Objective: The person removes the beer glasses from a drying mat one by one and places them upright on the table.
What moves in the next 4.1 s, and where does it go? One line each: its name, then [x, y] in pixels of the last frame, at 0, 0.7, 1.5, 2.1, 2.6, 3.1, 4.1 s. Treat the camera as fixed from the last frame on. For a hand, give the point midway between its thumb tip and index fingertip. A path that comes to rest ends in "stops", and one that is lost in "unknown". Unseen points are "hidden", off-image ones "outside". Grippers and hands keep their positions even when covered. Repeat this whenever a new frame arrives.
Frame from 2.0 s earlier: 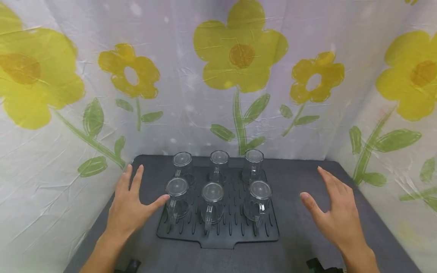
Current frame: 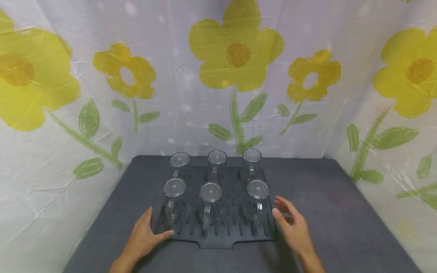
clear beer glass with handle: [255, 200] [255, 200] [255, 200] [256, 200] [259, 197] [263, 193] [265, 196]
left hand: [158, 218] [164, 223] [164, 224] unknown
right hand: [270, 202] [259, 209] [251, 213] [252, 214] [256, 213] [264, 210] [260, 216]

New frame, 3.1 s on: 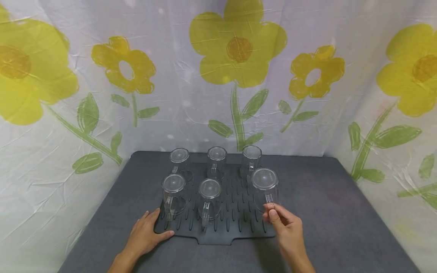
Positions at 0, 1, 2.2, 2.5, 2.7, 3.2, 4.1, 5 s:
right hand: [263, 208] [259, 214] [254, 220] [253, 221] [252, 223] [248, 225] [280, 211] [273, 208]

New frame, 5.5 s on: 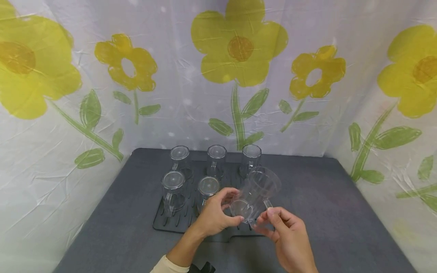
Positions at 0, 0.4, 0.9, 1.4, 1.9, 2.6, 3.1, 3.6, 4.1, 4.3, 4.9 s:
clear beer glass with handle: [255, 195] [259, 192] [270, 184] [280, 179] [287, 171] [289, 161] [289, 159] [285, 161] [285, 165] [284, 167] [285, 170]
left hand: [238, 203] [240, 200] [232, 192] [193, 182] [161, 181] [153, 190] [158, 201] [161, 208] [162, 213] unknown
right hand: [261, 211] [263, 213] [272, 207] [280, 200] [286, 192] [289, 178] [289, 173] [286, 174] [285, 176] stops

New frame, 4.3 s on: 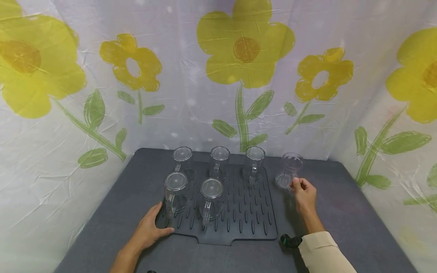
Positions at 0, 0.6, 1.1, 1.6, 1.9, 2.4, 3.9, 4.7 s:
right hand: [289, 181] [290, 182] [294, 179] [311, 175] [313, 176] [311, 182] [234, 200] [212, 209]

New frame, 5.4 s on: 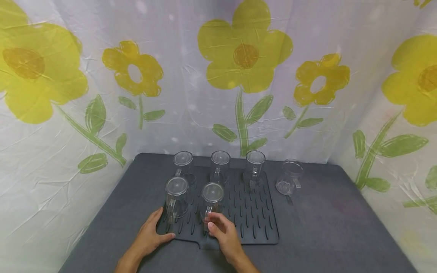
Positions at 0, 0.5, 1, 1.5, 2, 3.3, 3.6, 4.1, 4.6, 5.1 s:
clear beer glass with handle: [212, 203] [213, 203] [215, 204] [228, 201] [250, 196] [257, 195] stops
right hand: [204, 217] [199, 221] [204, 223] [219, 223] [242, 221] [254, 217] [253, 219] [251, 222] [251, 226] [248, 229]

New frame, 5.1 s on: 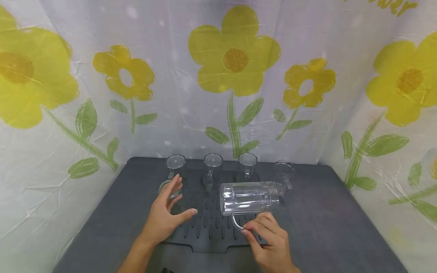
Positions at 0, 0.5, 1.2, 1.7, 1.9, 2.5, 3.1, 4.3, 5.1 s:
clear beer glass with handle: [249, 198] [241, 203] [239, 206] [238, 204] [238, 203] [240, 201] [238, 200] [234, 200] [252, 192]
left hand: [182, 191] [210, 197] [215, 204] [215, 202] [215, 202] [216, 205] [219, 207] [223, 207] [202, 195]
right hand: [239, 229] [233, 234] [230, 235] [259, 216] [253, 220] [253, 220] [249, 215] [233, 224] [253, 217]

